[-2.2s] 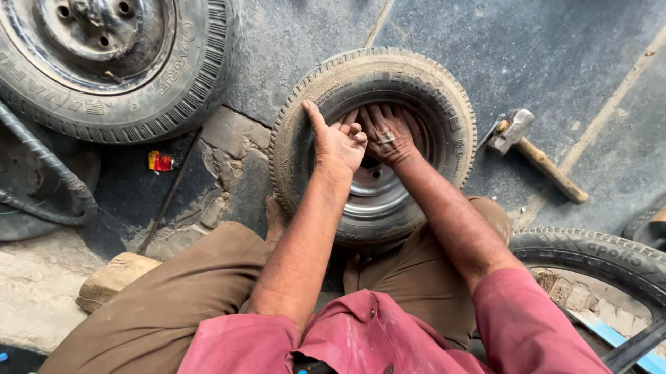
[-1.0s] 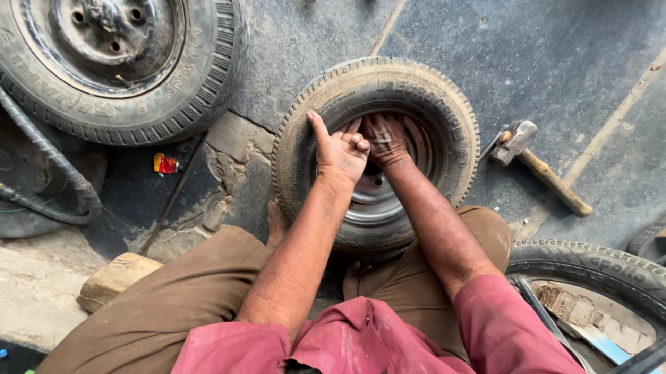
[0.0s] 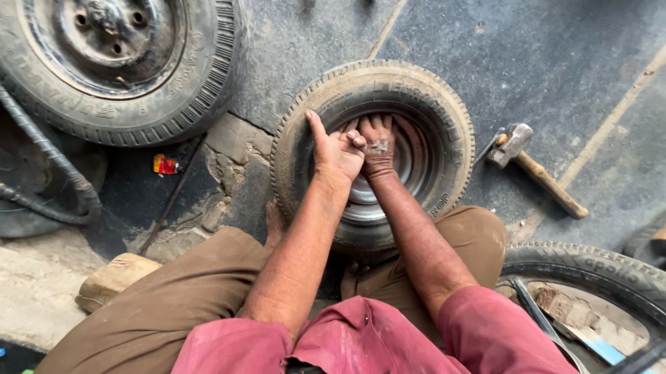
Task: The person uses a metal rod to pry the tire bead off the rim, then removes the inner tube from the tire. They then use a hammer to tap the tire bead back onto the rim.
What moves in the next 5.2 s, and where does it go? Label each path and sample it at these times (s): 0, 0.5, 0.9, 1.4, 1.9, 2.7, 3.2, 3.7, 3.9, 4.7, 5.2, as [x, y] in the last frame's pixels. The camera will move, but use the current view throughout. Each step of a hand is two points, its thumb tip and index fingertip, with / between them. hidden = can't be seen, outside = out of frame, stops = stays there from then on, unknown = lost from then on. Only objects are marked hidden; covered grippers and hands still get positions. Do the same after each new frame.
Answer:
small dusty tire with silver rim: [373, 158] [371, 154] [372, 154] [367, 154] [368, 153] [370, 147] [371, 156] [384, 162] [400, 160] [377, 172] [374, 159]
left hand: [306, 111]/[354, 113] [305, 111]/[356, 113] [305, 111]/[355, 115] [306, 110]/[347, 110] [326, 83]/[351, 98] [377, 85]/[371, 99] [372, 106]/[347, 59] [338, 137]/[287, 127] [338, 172]/[290, 175] [331, 159]/[279, 135] [372, 177]/[366, 144]
right hand: [351, 131]/[360, 119] [372, 117]/[364, 116] [376, 99]/[364, 106] [399, 125]/[408, 111] [411, 130]/[455, 83] [395, 121]/[426, 59] [416, 179]/[478, 158] [432, 139]/[463, 78] [410, 110]/[398, 43] [417, 148]/[451, 91] [391, 119]/[403, 57]

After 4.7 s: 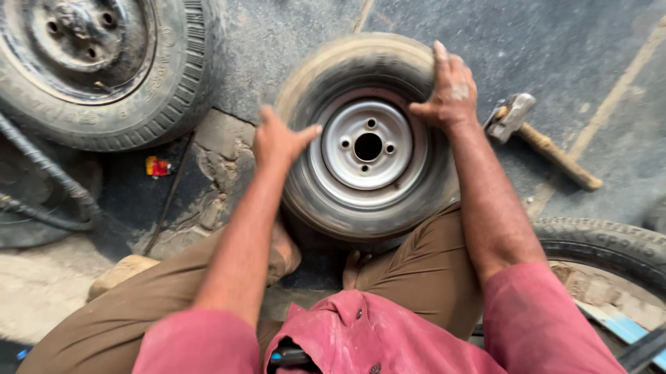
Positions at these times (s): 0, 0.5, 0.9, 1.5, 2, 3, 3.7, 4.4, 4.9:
left hand: [319, 130]/[266, 112] [366, 145]/[355, 112] [379, 141]/[355, 110] [306, 76]/[335, 73] [312, 70]/[336, 69] [311, 75]/[340, 74] [309, 73]/[340, 74] [309, 77]/[340, 77] [306, 76]/[340, 80]
right hand: [411, 110]/[439, 41] [379, 82]/[383, 11] [384, 91]/[383, 19] [384, 96]/[389, 45] [338, 151]/[350, 124] [358, 103]/[366, 84] [359, 102]/[367, 88] [356, 114]/[360, 94] [353, 99]/[366, 90]

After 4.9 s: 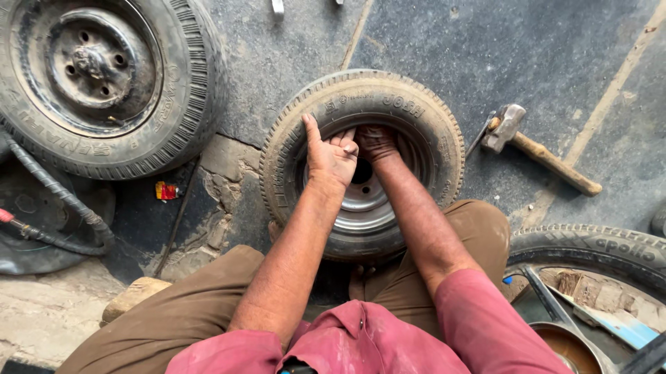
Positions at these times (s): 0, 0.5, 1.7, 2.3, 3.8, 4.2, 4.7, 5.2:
gray rubber inner tube: hidden hidden hidden hidden [365, 133] [369, 137] [374, 151] [359, 141]
left hand: [302, 116]/[337, 114] [307, 114]/[338, 112] [356, 122]/[352, 121] [360, 123]/[355, 121] [357, 125]/[358, 134] [359, 137]/[359, 142] [366, 176]/[361, 167] [372, 212]/[360, 174]
right hand: [352, 125]/[365, 115] [354, 121]/[368, 126] [372, 139]/[369, 133] [371, 141]/[369, 124] [370, 126]/[374, 129] [380, 140]/[380, 141] [390, 148]/[389, 152] [380, 128]/[377, 126]

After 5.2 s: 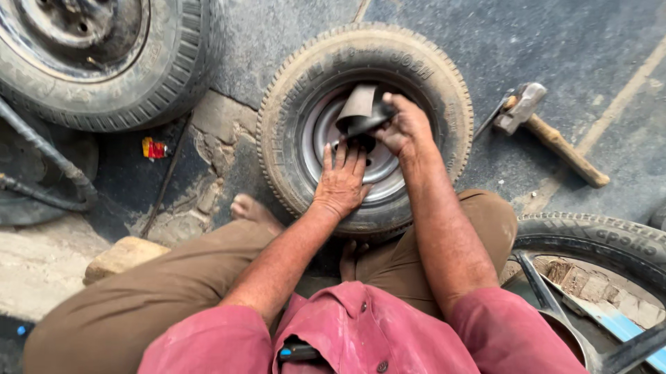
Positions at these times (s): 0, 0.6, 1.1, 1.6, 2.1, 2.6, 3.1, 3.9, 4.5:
small dusty tire with silver rim: [365, 131] [375, 125] [375, 136] [373, 138] [377, 129] [385, 131] stops
gray rubber inner tube: [363, 112] [391, 95] [367, 117] [366, 116] [383, 108] [386, 115] [402, 112] [421, 163] [448, 169]
left hand: [372, 188]/[362, 147] [371, 178]/[370, 148] [379, 189]/[373, 150] [377, 190]/[383, 150] [386, 185]/[389, 139] [391, 185]/[397, 140] [397, 192]/[399, 140] [400, 187]/[388, 143] [407, 185]/[391, 149]
right hand: [387, 99]/[383, 97] [398, 97]/[394, 94] [386, 94]/[384, 94] [393, 98]/[395, 98] [394, 110]/[391, 106] [405, 101]/[401, 100] [413, 100]/[402, 99] [429, 176]/[414, 174] [449, 182]/[441, 169]

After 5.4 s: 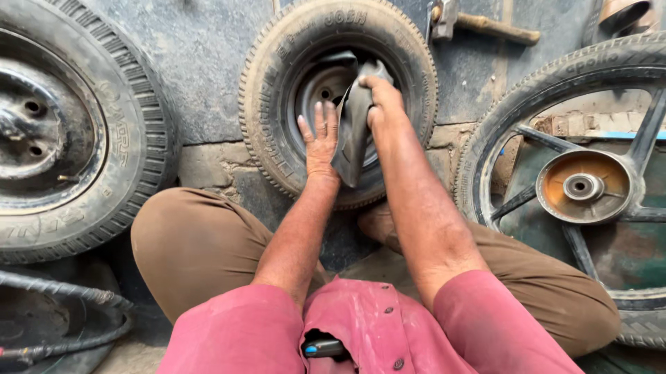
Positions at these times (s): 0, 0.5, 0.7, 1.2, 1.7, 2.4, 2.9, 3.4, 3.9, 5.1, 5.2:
gray rubber inner tube: [357, 116] [363, 109] [380, 121] [391, 119] [411, 154] [375, 152] [382, 132] [379, 142] [344, 166] [347, 143] [348, 146]
left hand: [337, 140]/[336, 112] [341, 143]/[342, 114] [354, 154]/[343, 113] [357, 155]/[344, 109] [356, 152]/[344, 107] [344, 146]/[340, 109] [342, 142]/[335, 114] [310, 98]/[301, 98] [305, 109]/[297, 109] [308, 119]/[299, 102] [307, 117]/[299, 102]
right hand: [363, 79]/[365, 83] [376, 76]/[370, 86] [374, 94]/[376, 100] [391, 124]/[397, 122] [416, 203]/[426, 199] [336, 75]/[345, 78] [340, 54]/[318, 71] [323, 78]/[337, 68] [334, 68]/[339, 68] [338, 96]/[340, 94] [340, 102]/[344, 100]

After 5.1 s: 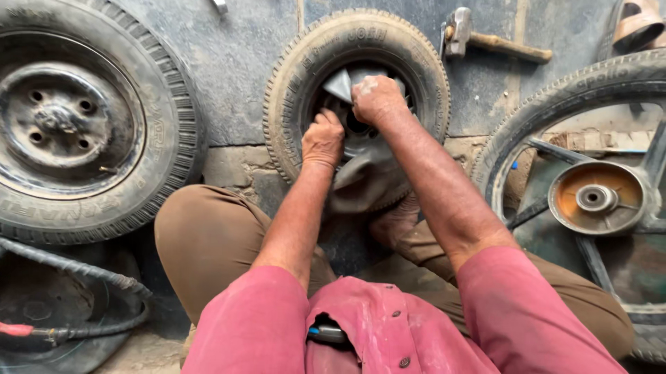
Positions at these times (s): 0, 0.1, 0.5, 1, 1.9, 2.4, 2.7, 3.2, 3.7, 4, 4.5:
small dusty tire with silver rim: [357, 111] [356, 113] [351, 109] [353, 121] [353, 109] [347, 110] [341, 113] [350, 119] [356, 122] stops
gray rubber inner tube: [366, 151] [367, 153] [371, 125] [381, 144] [362, 146] [360, 151] [355, 131] [354, 157] [337, 154] [336, 161] [346, 167]
left hand: [329, 126]/[322, 110] [329, 125]/[322, 110] [328, 120]/[318, 100] [308, 140]/[246, 112] [342, 138]/[314, 103] [347, 139]/[314, 98] [339, 142]/[322, 109] [315, 144]/[296, 122] [301, 126]/[263, 70] [313, 98]/[313, 63] [333, 143]/[330, 114]
right hand: [360, 104]/[362, 103] [361, 110]/[365, 109] [363, 138]/[364, 127] [335, 114]/[344, 87] [339, 91]/[346, 77] [353, 110]/[354, 97] [361, 152]/[367, 137] [356, 107]/[365, 101] [359, 115]/[361, 113] [379, 87]/[371, 105] [352, 99]/[366, 99]

